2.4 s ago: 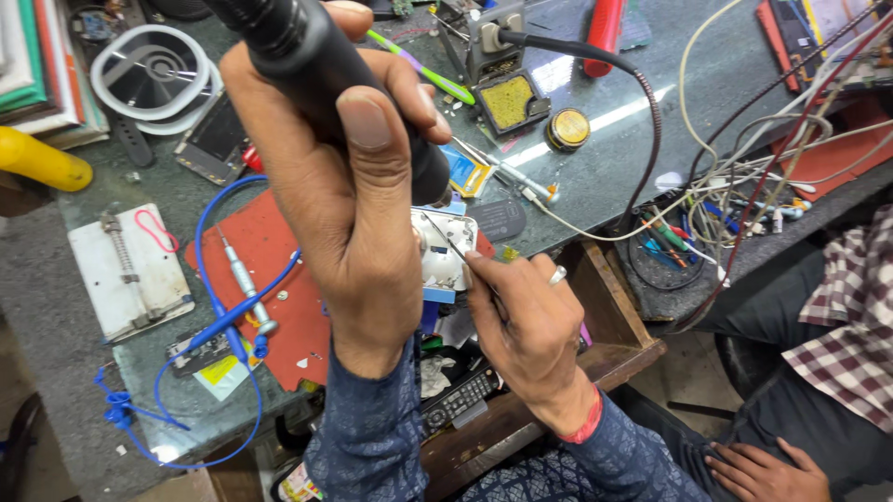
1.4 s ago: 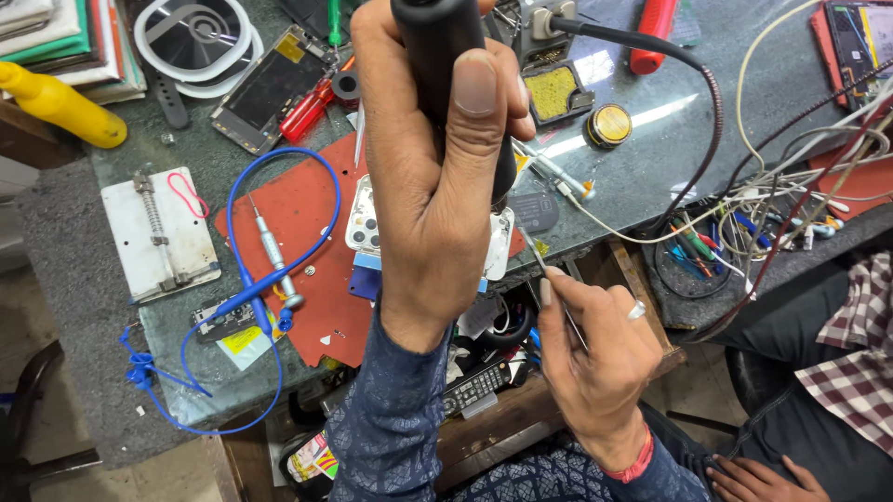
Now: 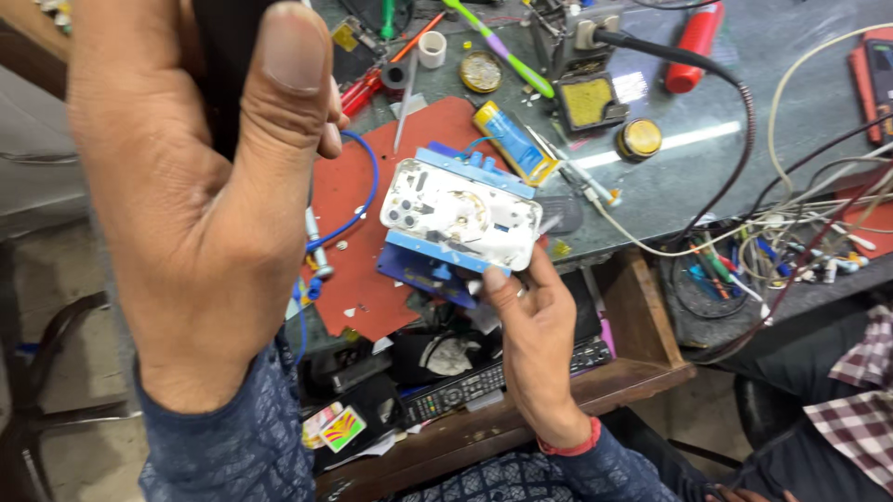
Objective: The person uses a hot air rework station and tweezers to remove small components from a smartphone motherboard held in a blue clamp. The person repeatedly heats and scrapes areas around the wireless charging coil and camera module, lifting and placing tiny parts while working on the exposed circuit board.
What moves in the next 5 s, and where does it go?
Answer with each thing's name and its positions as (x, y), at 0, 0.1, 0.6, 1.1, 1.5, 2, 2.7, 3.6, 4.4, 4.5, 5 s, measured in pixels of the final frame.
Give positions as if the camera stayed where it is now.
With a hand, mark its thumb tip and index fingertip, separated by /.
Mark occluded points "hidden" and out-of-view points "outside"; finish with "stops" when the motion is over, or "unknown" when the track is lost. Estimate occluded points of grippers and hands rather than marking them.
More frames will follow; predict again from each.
black hot air gun: (230, 63) (241, 62) (305, 69) (346, 58) (404, 20) (452, 59) (432, 65) (428, 70) (426, 72) (425, 72) (415, 75)
thin metal blade tool: (544, 227) (545, 233) (531, 278) (534, 246) (537, 217) (526, 264) (526, 248) (531, 243) (528, 247) stops
white smartphone with exposed back: (460, 215) (460, 215) (448, 239) (444, 197) (450, 184) stops
blue phone clamp: (449, 237) (451, 235) (451, 249) (471, 207) (486, 219) stops
left hand: (250, 79)/(252, 31) (268, 98)/(263, 43) (332, 112)/(332, 81) (355, 144)/(368, 82) (419, 62)/(424, 43) (466, 106)/(460, 68) (455, 97)/(444, 75) (452, 102)/(441, 74) (453, 110)/(439, 76) (453, 111)/(438, 78) (442, 112)/(427, 78)
right hand: (489, 272)/(496, 229) (497, 272)/(500, 232) (523, 241)/(499, 218) (484, 144)/(461, 150) (553, 232)/(550, 217) (532, 269)/(522, 247) (529, 251)/(521, 237) (533, 245)/(526, 234) (531, 247)/(521, 241) stops

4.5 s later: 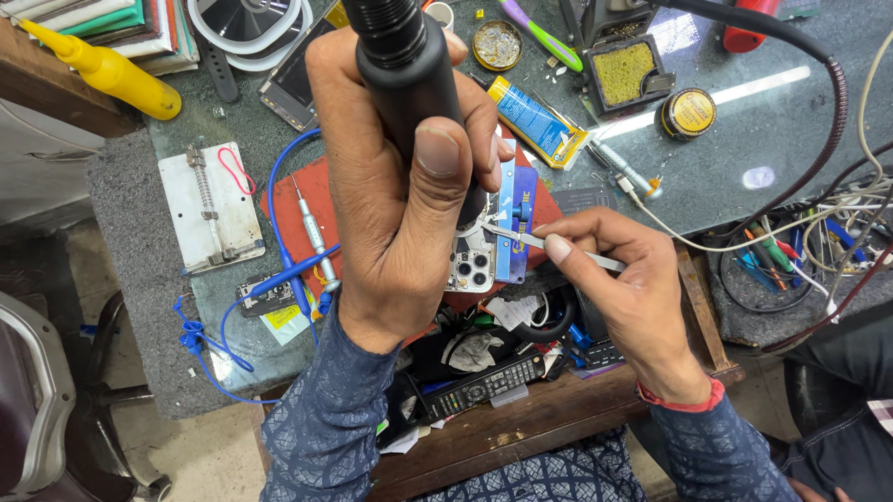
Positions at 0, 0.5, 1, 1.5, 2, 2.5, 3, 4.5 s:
black hot air gun: (410, 88) (397, 94) (386, 98) (381, 107) (378, 107) (368, 107) (361, 110) (352, 105)
thin metal blade tool: (551, 247) (550, 250) (544, 256) (550, 266) (548, 264) (543, 264) (537, 271) (532, 231)
left hand: (441, 146)/(432, 84) (426, 150)/(418, 87) (421, 150)/(407, 89) (415, 163)/(401, 94) (415, 157)/(398, 98) (404, 164)/(385, 91) (403, 158)/(382, 93) (390, 162)/(373, 88)
right hand: (551, 246)/(543, 237) (552, 250)/(544, 234) (538, 261)/(536, 242) (548, 264)/(547, 250) (551, 262)/(544, 247) (537, 272)/(541, 254) (533, 274)/(542, 263) (538, 229)/(532, 225)

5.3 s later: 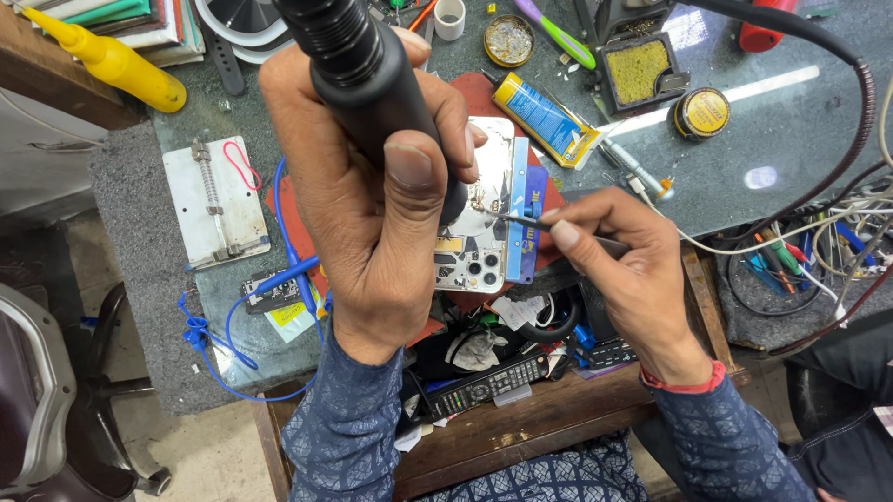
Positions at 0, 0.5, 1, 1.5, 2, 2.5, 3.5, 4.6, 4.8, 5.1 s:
black hot air gun: (373, 103) (370, 105) (369, 103) (368, 104) (355, 108) (353, 109) (368, 109) (405, 106) (394, 105) (395, 106)
thin metal blade tool: (550, 229) (542, 212) (544, 215) (552, 221) (536, 212) (535, 218) (556, 250) (563, 250) (559, 250) (555, 261)
left hand: (413, 154)/(389, 85) (409, 161)/(386, 89) (409, 157)/(382, 88) (403, 175)/(383, 91) (404, 164)/(365, 89) (403, 167)/(364, 90) (415, 179)/(382, 87) (435, 180)/(416, 91) stops
right hand: (558, 228)/(552, 223) (551, 208)/(543, 206) (550, 209)/(542, 207) (553, 216)/(546, 213) (545, 203)/(534, 203) (542, 213)/(528, 214) (562, 248)/(553, 244) (567, 244)/(556, 239) (566, 246)/(552, 239) (567, 256)/(548, 250)

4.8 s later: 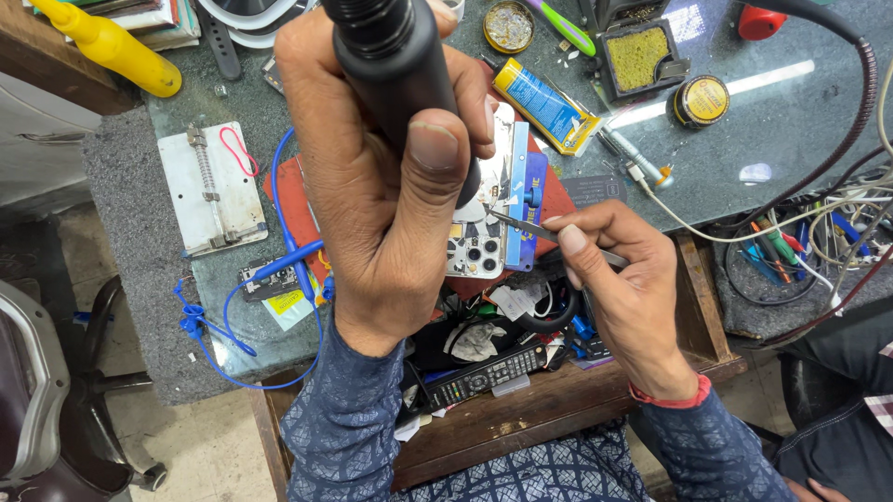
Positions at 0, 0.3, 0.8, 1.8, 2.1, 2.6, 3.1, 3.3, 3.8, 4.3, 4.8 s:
thin metal blade tool: (558, 238) (554, 249) (530, 268) (529, 263) (530, 255) (526, 255) (520, 273) (534, 258) (538, 255) (534, 257) (516, 267)
right hand: (565, 235)/(551, 228) (566, 244)/(547, 239) (556, 270)/(527, 256) (549, 270)/(533, 250) (544, 262)/(532, 243) (543, 263)/(528, 243) (530, 277)/(511, 257) (551, 265)/(534, 248) (556, 261)/(537, 245) (549, 264)/(531, 247) (532, 282)/(522, 260)

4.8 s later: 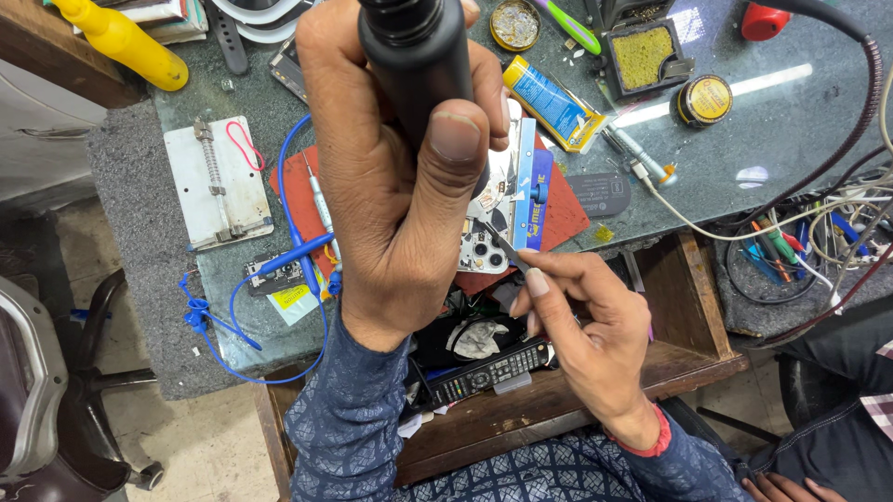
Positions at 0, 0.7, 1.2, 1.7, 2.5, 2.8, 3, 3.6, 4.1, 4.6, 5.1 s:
black hot air gun: (419, 67) (393, 68) (353, 67) (349, 63) (364, 67) (387, 61) (398, 60) (404, 66) (397, 63) (386, 64) (409, 47)
thin metal blade tool: (520, 264) (528, 256) (512, 268) (500, 264) (525, 261) (531, 258) (529, 255) (524, 255) (508, 258) (592, 192) (545, 144)
left hand: (457, 145)/(434, 58) (442, 144)/(409, 61) (409, 145)/(368, 55) (399, 145)/(355, 59) (407, 152)/(370, 65) (430, 143)/(394, 61) (439, 140)/(402, 58) (447, 132)/(412, 56) (437, 130)/(409, 57) (433, 113)/(403, 56) (450, 85)/(420, 42)
right hand: (536, 279)/(526, 257) (541, 272)/(535, 248) (523, 281)/(518, 256) (518, 281)/(509, 260) (539, 270)/(524, 253) (545, 270)/(533, 251) (545, 265)/(531, 246) (538, 266)/(528, 247) (524, 270)/(513, 249) (594, 202)/(589, 177) (495, 190)/(510, 173)

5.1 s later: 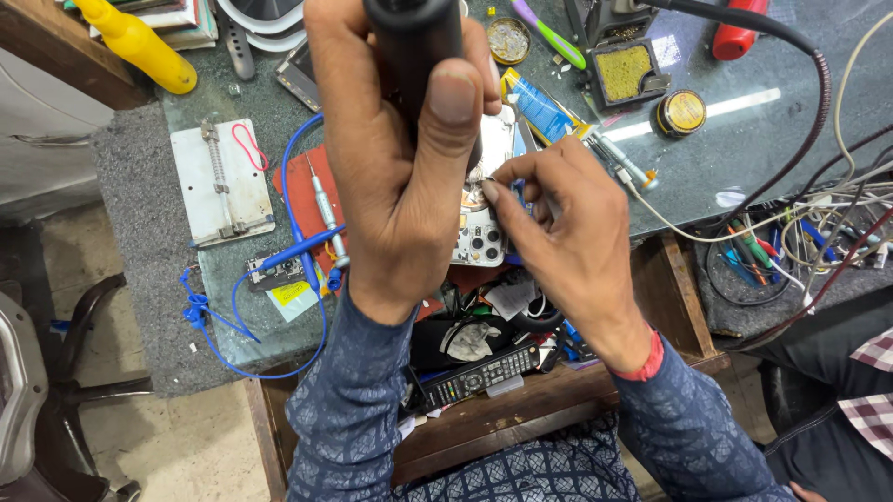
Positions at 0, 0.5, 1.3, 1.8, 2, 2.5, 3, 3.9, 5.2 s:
black hot air gun: (419, 45) (437, 30) (443, 28) (463, 36) (463, 34) (307, 20) (183, 94) (210, 98) (265, 110)
thin metal blade tool: (536, 148) (597, 133) (565, 165) (593, 184) (620, 176) (610, 170) (598, 240) (617, 273) (512, 282)
small peeled film scrap with glass shards: (481, 188) (495, 175) (502, 180) (523, 182) (551, 166) (544, 161) stops
left hand: (457, 75)/(427, 43) (474, 60)/(448, 30) (489, 43)/(469, 25) (507, 51)/(484, 25) (507, 51)/(483, 23) (324, 49)/(319, 30) (197, 141)/(179, 124) (215, 152)/(201, 141) (256, 155)/(249, 153)
right hand: (489, 191)/(503, 175) (553, 153)/(559, 145) (514, 168)/(516, 169) (549, 178)/(548, 183) (572, 166)/(569, 165) (614, 199)/(626, 152) (600, 245)/(604, 225) (627, 263)/(649, 216) (520, 294)/(521, 270)

